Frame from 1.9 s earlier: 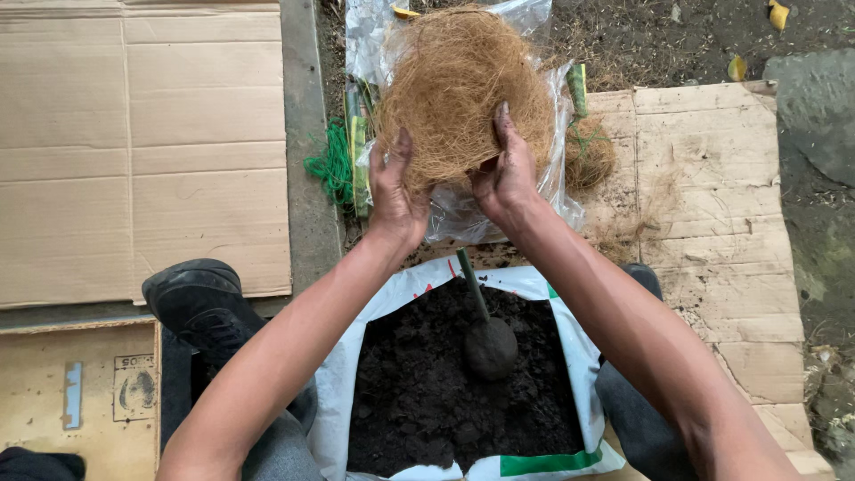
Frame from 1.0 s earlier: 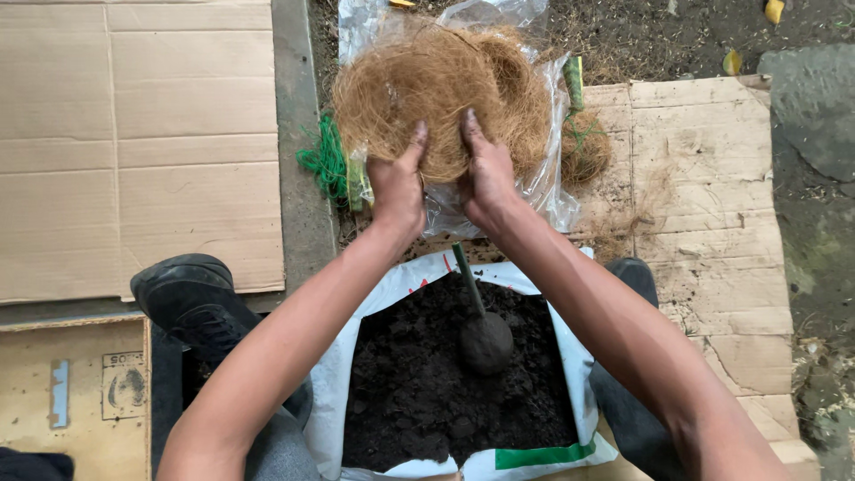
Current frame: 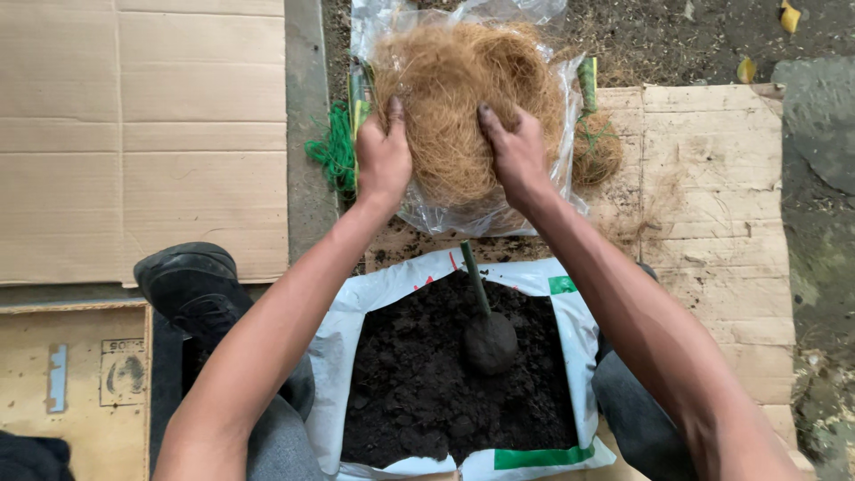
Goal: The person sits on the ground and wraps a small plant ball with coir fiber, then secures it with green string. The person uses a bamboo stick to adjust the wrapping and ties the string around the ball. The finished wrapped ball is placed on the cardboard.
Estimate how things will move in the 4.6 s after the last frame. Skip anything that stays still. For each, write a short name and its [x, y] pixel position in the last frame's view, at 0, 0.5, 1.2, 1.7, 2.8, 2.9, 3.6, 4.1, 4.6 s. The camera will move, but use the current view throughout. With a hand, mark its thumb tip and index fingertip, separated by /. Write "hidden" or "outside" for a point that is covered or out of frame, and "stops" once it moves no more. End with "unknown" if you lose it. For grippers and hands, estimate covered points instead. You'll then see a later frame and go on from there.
handful of brown coir fiber: [444, 120] [461, 129] [451, 115] [448, 109] [457, 122] [462, 121] [447, 160] [418, 131] [422, 114]
left hand: [399, 105]/[401, 126] [415, 104]/[408, 91] [381, 117]/[391, 117] [370, 98]/[371, 95] [388, 107]/[381, 101] [380, 107]/[382, 94] [413, 112]/[415, 93] [324, 92]/[398, 77] [349, 104]/[389, 89]
right hand: [485, 115]/[481, 118] [508, 130]/[509, 116] [504, 125]/[510, 110] [513, 112]/[540, 113] [528, 101]/[539, 84] [542, 97]/[559, 93] [481, 96]/[494, 81] [477, 94]/[499, 70] [396, 153]/[391, 101]

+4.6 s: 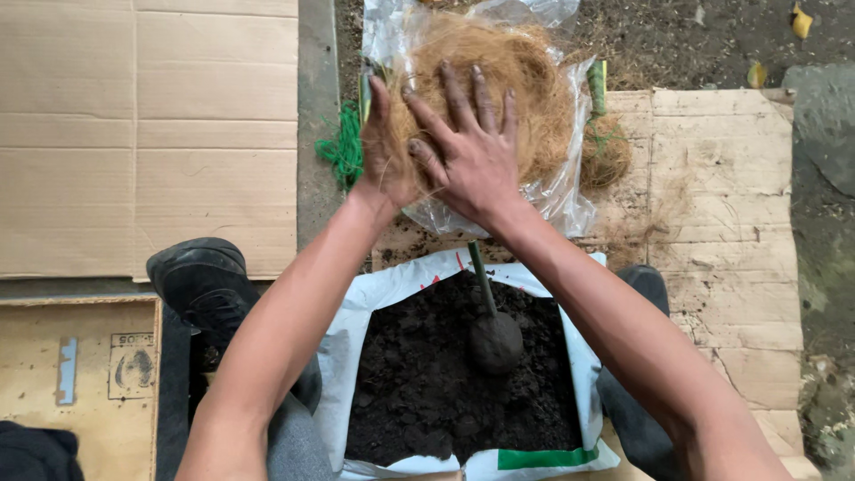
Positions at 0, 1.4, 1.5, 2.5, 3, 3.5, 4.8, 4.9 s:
handful of brown coir fiber: [441, 107] [431, 310] [432, 310] [427, 284] [418, 192] [402, 162] [408, 173] [412, 172]
soil ball with green plant cutting: [496, 342] [520, 356] [522, 353] [539, 321] [453, 194] [416, 161] stops
left hand: [369, 94]/[408, 82] [400, 289]/[415, 294] [400, 293]/[414, 297] [395, 266]/[414, 267] [380, 178]/[408, 164] [390, 157]/[413, 142] [388, 160]/[410, 118] [398, 167]/[390, 123]
right hand: [413, 146]/[411, 93] [512, 347]/[525, 321] [509, 352]/[525, 323] [513, 330]/[562, 292] [434, 213]/[490, 145] [394, 183]/[439, 113] [415, 211]/[464, 90] [412, 214]/[456, 88]

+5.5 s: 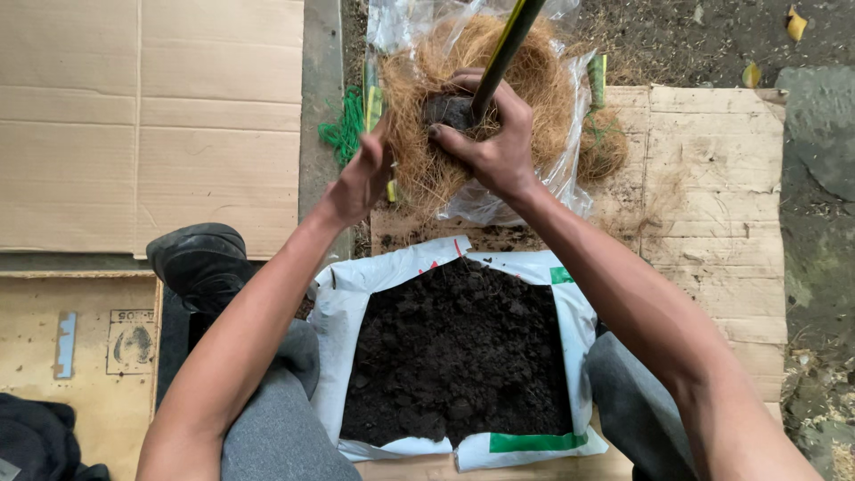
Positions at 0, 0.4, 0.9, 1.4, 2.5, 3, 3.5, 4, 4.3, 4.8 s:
handful of brown coir fiber: [438, 138] [436, 137] [430, 140] [424, 145] [426, 149] [426, 151] [432, 142] [430, 152] [437, 150] [430, 153]
soil ball with green plant cutting: [456, 123] [454, 122] [439, 138] [428, 144] [426, 148] [425, 149] [432, 142] [430, 152] [441, 147] [431, 150]
left hand: [372, 145]/[398, 105] [425, 160]/[399, 94] [455, 184]/[388, 90] [446, 152]/[409, 84] [449, 169]/[428, 107] [453, 168]/[403, 71] [458, 169]/[419, 99] [464, 170]/[437, 127] [414, 171]/[413, 110] [454, 204]/[433, 99]
right hand: [437, 125]/[455, 85] [439, 124]/[456, 86] [421, 158]/[426, 122] [431, 170]/[436, 95] [429, 209]/[436, 113] [413, 216]/[426, 112] [423, 205]/[462, 86] [416, 213]/[426, 115] [432, 188]/[447, 124] [439, 205]/[429, 120]

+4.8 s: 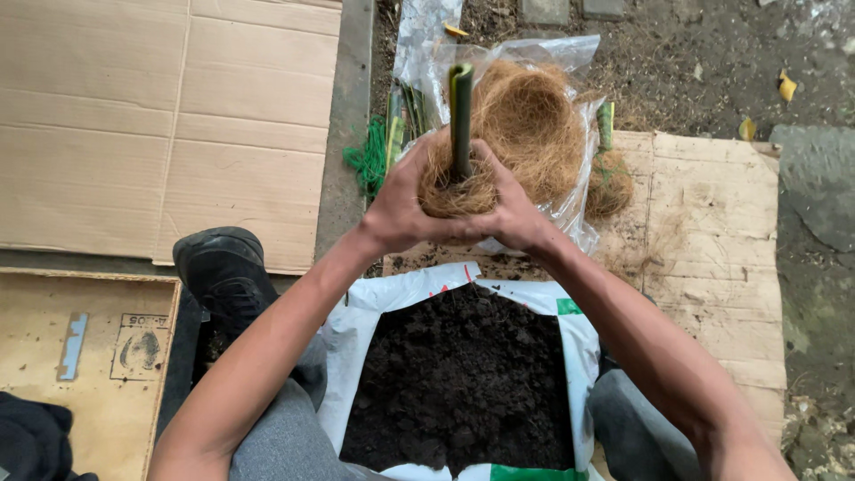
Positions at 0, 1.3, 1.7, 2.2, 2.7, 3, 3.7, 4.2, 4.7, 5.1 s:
handful of brown coir fiber: [457, 180] [451, 189] [456, 200] [460, 203] [480, 183] [468, 214] [470, 246] [443, 188] [458, 199] [468, 222]
soil ball with green plant cutting: [458, 178] [448, 187] [454, 199] [459, 202] [481, 180] [466, 213] [467, 245] [441, 186] [456, 197] [465, 220]
left hand: [479, 229]/[465, 132] [443, 146]/[449, 150] [465, 168]/[458, 157] [487, 176]/[477, 166] [501, 252]/[442, 151] [498, 256]/[451, 156] [490, 255]/[487, 234] [431, 150]/[436, 156] [475, 179]/[491, 167] [492, 207]/[500, 203]
right hand: [461, 230]/[456, 150] [482, 201]/[472, 149] [484, 160]/[460, 159] [484, 154]/[469, 151] [518, 151]/[493, 147] [496, 184]/[473, 177] [452, 188]/[436, 199] [479, 177]/[455, 145] [504, 159]/[477, 154] [467, 158]/[436, 172]

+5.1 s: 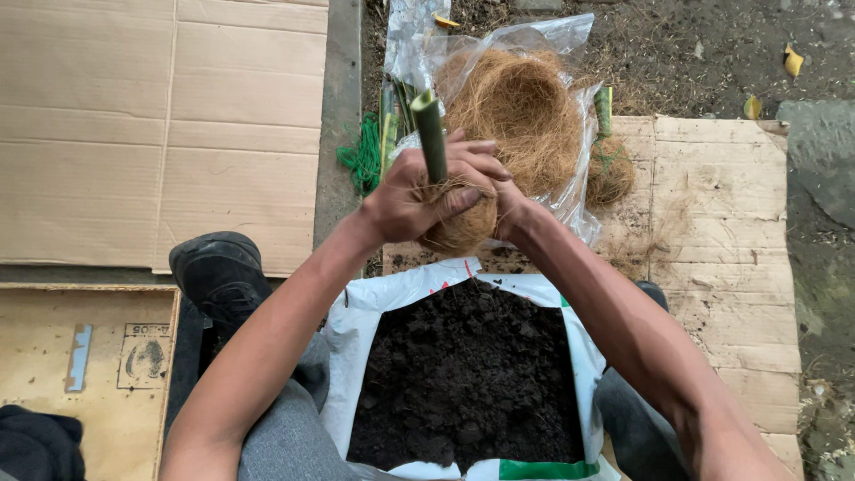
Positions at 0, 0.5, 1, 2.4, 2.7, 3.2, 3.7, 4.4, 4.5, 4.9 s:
handful of brown coir fiber: [458, 214] [414, 161] [433, 185] [442, 198] [451, 214] [430, 175] [453, 184] [449, 195] [448, 199] [436, 200]
soil ball with green plant cutting: [456, 211] [412, 159] [431, 182] [440, 196] [450, 211] [427, 174] [451, 183] [448, 194] [447, 198] [435, 199]
left hand: [479, 196]/[488, 193] [367, 103]/[403, 112] [428, 147]/[448, 143] [443, 155]/[457, 156] [458, 187]/[472, 185] [394, 125]/[415, 139] [414, 167]/[449, 140] [391, 149]/[463, 150] [397, 156]/[463, 158] [384, 162]/[442, 162]
right hand: [456, 149]/[426, 164] [464, 146]/[443, 110] [471, 143]/[429, 165] [466, 153]/[442, 155] [461, 160]/[439, 161] [503, 154]/[483, 124] [502, 153]/[466, 144] [489, 155]/[442, 161] [482, 150]/[442, 155] [463, 149]/[425, 171]

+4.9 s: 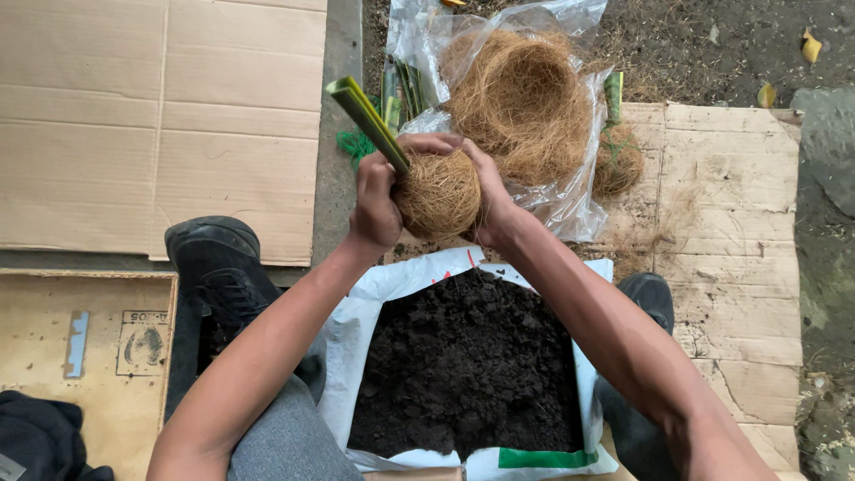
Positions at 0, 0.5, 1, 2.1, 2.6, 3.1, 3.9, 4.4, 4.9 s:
handful of brown coir fiber: [437, 192] [400, 159] [412, 159] [431, 181] [389, 145] [427, 144] [420, 156] [443, 192] [394, 150]
soil ball with green plant cutting: [436, 191] [399, 157] [411, 158] [430, 180] [387, 143] [425, 143] [419, 155] [442, 190] [392, 149]
left hand: [383, 155]/[443, 153] [322, 121]/[369, 115] [322, 121]/[327, 90] [405, 143]/[444, 108] [320, 95]/[364, 98] [359, 122]/[375, 75] [361, 94]/[402, 98] [429, 155]/[451, 155] [329, 109]/[360, 109]
right hand: [465, 138]/[425, 160] [460, 151]/[456, 108] [428, 164]/[440, 109] [476, 133]/[419, 143] [471, 116]/[445, 101] [448, 139]/[442, 107] [482, 142]/[455, 118] [470, 131]/[429, 143] [474, 126]/[472, 78]

